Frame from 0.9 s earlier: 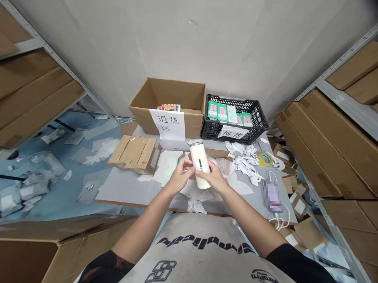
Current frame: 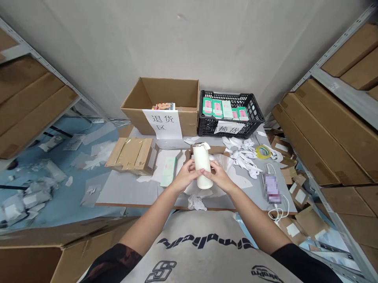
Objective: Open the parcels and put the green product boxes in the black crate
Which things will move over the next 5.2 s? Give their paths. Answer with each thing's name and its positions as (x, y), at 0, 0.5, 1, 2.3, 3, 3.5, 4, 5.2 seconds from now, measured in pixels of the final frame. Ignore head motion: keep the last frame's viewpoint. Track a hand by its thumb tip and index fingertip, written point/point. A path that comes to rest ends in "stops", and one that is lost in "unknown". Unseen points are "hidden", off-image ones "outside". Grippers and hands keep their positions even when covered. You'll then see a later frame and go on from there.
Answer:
white thermos bottle: (203, 166) (204, 170) (205, 173) (202, 173) (195, 167) (187, 158) (195, 158) (201, 163)
green product box: (168, 171) (168, 171) (168, 171) (168, 171) (167, 169) (165, 167) (173, 169) (190, 169)
left hand: (205, 170)/(203, 162) (202, 174)/(201, 167) (205, 180)/(205, 170) (201, 180)/(198, 170) (170, 172)/(164, 167) (165, 178)/(158, 163) (176, 178)/(168, 162) (188, 180)/(186, 164)
right hand: (203, 174)/(202, 163) (212, 164)/(210, 161) (206, 166)/(207, 163) (200, 174)/(204, 165) (196, 168)/(204, 157) (190, 160)/(208, 141) (199, 164)/(218, 141) (199, 169)/(201, 158)

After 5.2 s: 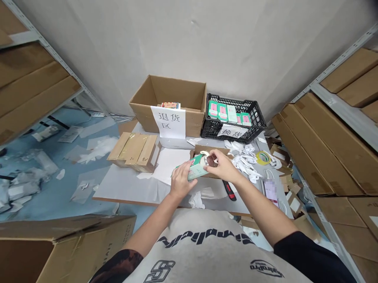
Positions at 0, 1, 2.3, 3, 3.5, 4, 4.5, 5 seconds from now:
green product box: (197, 167) (194, 168) (196, 175) (196, 172) (195, 167) (198, 166) (202, 163) (209, 151)
left hand: (192, 178)/(192, 162) (192, 176)/(191, 162) (191, 184)/(195, 166) (195, 185)/(197, 166) (191, 179)/(191, 163) (192, 178)/(192, 162) (197, 176)/(195, 158) (197, 159)/(197, 156)
right hand: (206, 168)/(208, 157) (205, 167)/(201, 156) (209, 173)/(201, 168) (208, 169)/(202, 168) (231, 158)/(228, 153) (209, 171)/(209, 157) (212, 163)/(212, 154) (222, 137)/(221, 135)

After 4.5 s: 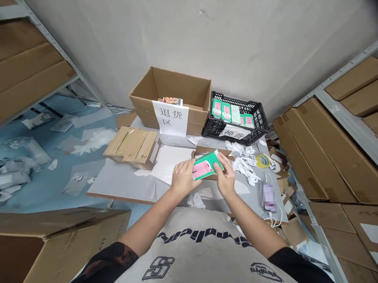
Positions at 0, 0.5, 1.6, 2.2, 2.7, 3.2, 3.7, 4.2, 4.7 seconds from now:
green product box: (206, 166) (213, 154) (247, 112) (245, 116) stops
small taped cardboard parcel: (142, 148) (142, 148) (142, 148) (142, 148) (142, 148) (142, 148) (142, 148) (145, 148) (153, 150)
crumpled white paper scrap: (196, 200) (196, 200) (196, 200) (196, 200) (196, 200) (196, 200) (190, 200) (200, 182) (197, 183)
left hand: (199, 178)/(198, 160) (201, 162)/(200, 158) (243, 118)/(243, 114) (197, 136)/(194, 133) (207, 161)/(204, 152) (245, 141)/(243, 136) (151, 168)/(150, 164) (147, 164)/(130, 150) (146, 155)/(140, 147)
right hand: (216, 166)/(216, 157) (227, 140)/(226, 137) (247, 113)/(248, 113) (239, 153)/(237, 150) (229, 164)/(228, 161) unknown

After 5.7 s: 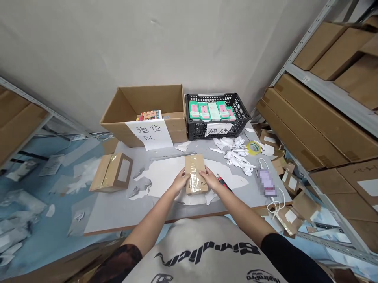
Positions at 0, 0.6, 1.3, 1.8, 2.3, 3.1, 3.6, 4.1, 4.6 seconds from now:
small taped cardboard parcel: (196, 174) (199, 171) (196, 176) (197, 179) (197, 179) (193, 180) (190, 182) (193, 182) (194, 182)
left hand: (190, 175)/(188, 168) (191, 173)/(190, 167) (192, 179)/(188, 173) (191, 181)/(188, 178) (191, 185)/(189, 184) (185, 183)/(184, 178) (183, 183)/(182, 180) (183, 185)/(184, 183) (187, 183)/(186, 178)
right hand: (202, 171)/(201, 168) (210, 165)/(206, 164) (206, 171)/(206, 172) (208, 181)/(205, 176) (203, 181)/(203, 177) (205, 183)/(204, 177) (200, 185)/(199, 179) (205, 185)/(204, 180) (200, 190)/(195, 184)

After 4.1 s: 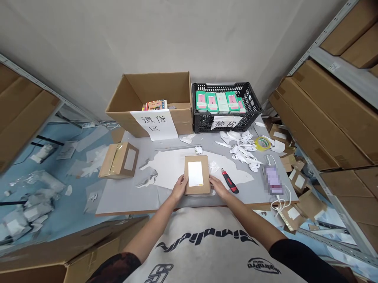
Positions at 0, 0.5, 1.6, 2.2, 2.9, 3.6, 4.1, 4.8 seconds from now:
red and black utility knife: (230, 181) (230, 181) (203, 173) (199, 177) (202, 175) (208, 184) (215, 191) (223, 191)
left hand: (187, 177)/(187, 176) (191, 176)/(190, 171) (192, 168)/(188, 161) (190, 168)/(185, 161) (190, 165)/(186, 158) (196, 175)/(200, 172) stops
right hand: (209, 179)/(208, 174) (203, 183)/(198, 178) (207, 180)/(200, 167) (203, 183)/(197, 170) (205, 183)/(200, 172) (212, 189)/(206, 179) (221, 196)/(211, 186) (229, 196)/(218, 187)

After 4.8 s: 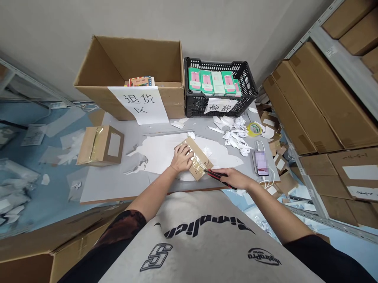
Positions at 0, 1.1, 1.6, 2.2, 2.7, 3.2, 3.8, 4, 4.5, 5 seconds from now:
left hand: (190, 160)/(194, 156) (200, 170)/(202, 168) (201, 167)/(204, 166) (200, 162)/(202, 161) (205, 159)/(204, 158) (198, 171)/(207, 158) (198, 171)/(207, 159) (199, 171)/(209, 151) (200, 168)/(206, 148) (201, 169)/(206, 148)

